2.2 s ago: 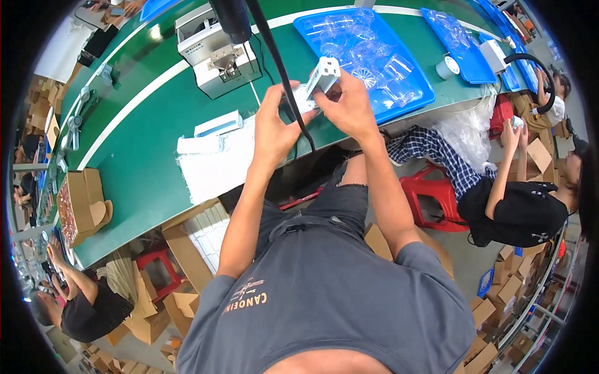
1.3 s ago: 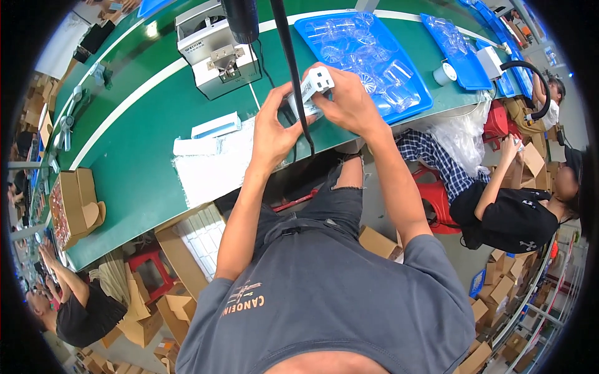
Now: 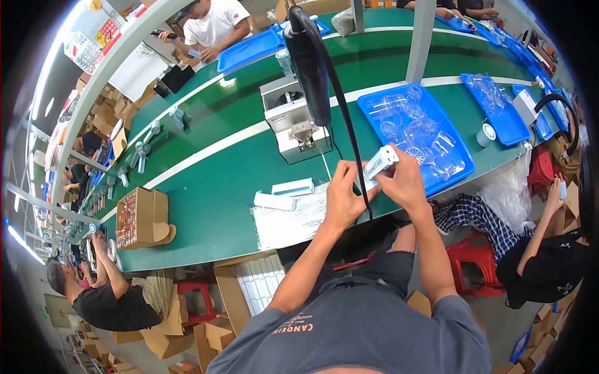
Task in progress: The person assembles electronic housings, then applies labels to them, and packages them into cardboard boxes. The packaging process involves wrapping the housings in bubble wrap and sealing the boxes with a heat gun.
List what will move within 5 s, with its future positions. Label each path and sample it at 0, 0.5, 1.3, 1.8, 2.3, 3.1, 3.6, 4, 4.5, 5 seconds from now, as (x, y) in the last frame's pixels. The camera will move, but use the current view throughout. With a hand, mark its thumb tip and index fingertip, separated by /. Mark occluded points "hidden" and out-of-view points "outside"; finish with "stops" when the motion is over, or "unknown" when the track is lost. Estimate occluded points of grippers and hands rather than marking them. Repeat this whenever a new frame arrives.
light blue handheld fan housing: (375, 167) (373, 160) (368, 165) (372, 178) (387, 102) hidden hidden hidden hidden hidden
left hand: (378, 187)/(367, 164) (375, 188)/(366, 162) (370, 190)/(360, 160) (365, 193)/(367, 177) (275, 212)/(268, 204) (273, 219)/(271, 216) (331, 235)/(330, 225) (244, 129)/(242, 149) (258, 134)/(254, 130) (294, 125)/(264, 89)
right hand: (380, 170)/(382, 158) (379, 178)/(375, 166) (379, 169)/(378, 179) (399, 132)/(389, 133) (385, 55)/(395, 65) (338, 35)/(332, 38) (394, 250)/(390, 252) (402, 227)/(402, 233) (404, 228)/(401, 230) (406, 225)/(403, 232)

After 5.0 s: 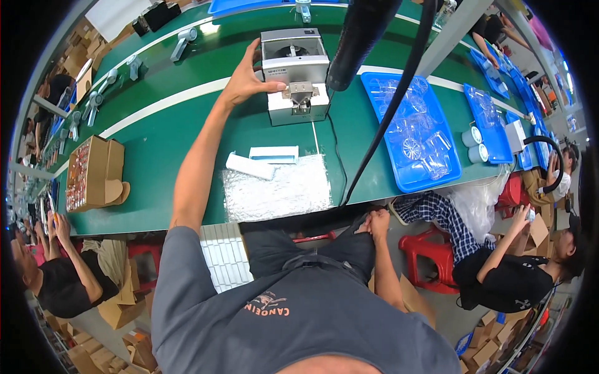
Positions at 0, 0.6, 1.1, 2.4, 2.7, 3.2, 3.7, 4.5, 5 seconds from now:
white and grey screw feeder machine: (295, 77) (271, 76) (270, 76) (275, 76) stops
thin metal tweezers: hidden hidden hidden (334, 127) (322, 138) (306, 133) (321, 137) (329, 121) (327, 134)
left hand: (286, 86)/(259, 40) (263, 88)/(237, 43) (253, 86)/(244, 71) (258, 103)/(244, 114) (289, 129)/(287, 124) (281, 129)/(278, 122) (294, 133)/(298, 117) (270, 50)/(270, 44) (272, 88)/(271, 82)
right hand: (373, 211)/(369, 217) (373, 210)/(368, 218) (358, 169)/(352, 177) (355, 146)/(347, 138) (343, 152)/(337, 144) (332, 149)/(324, 139) (344, 155)/(338, 144) (346, 138)/(342, 128) (346, 154)/(339, 145)

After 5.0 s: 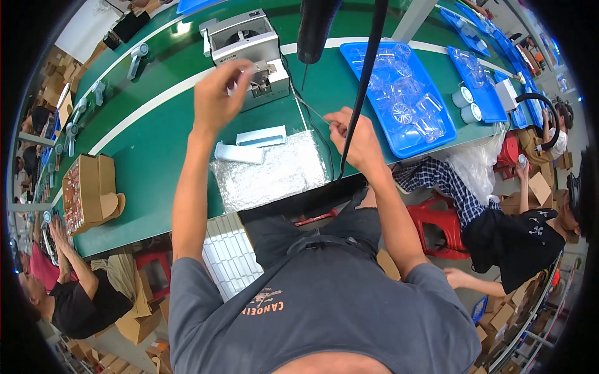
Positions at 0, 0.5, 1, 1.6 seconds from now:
thin metal tweezers: (314, 111) (300, 112) (315, 114) hidden
left hand: (250, 73)/(248, 67) (274, 115)/(277, 99) (273, 107)/(273, 101) (236, 23)/(231, 19)
right hand: (336, 128)/(328, 120) (326, 127)/(318, 119) (341, 132)/(334, 124) (324, 112)/(323, 108)

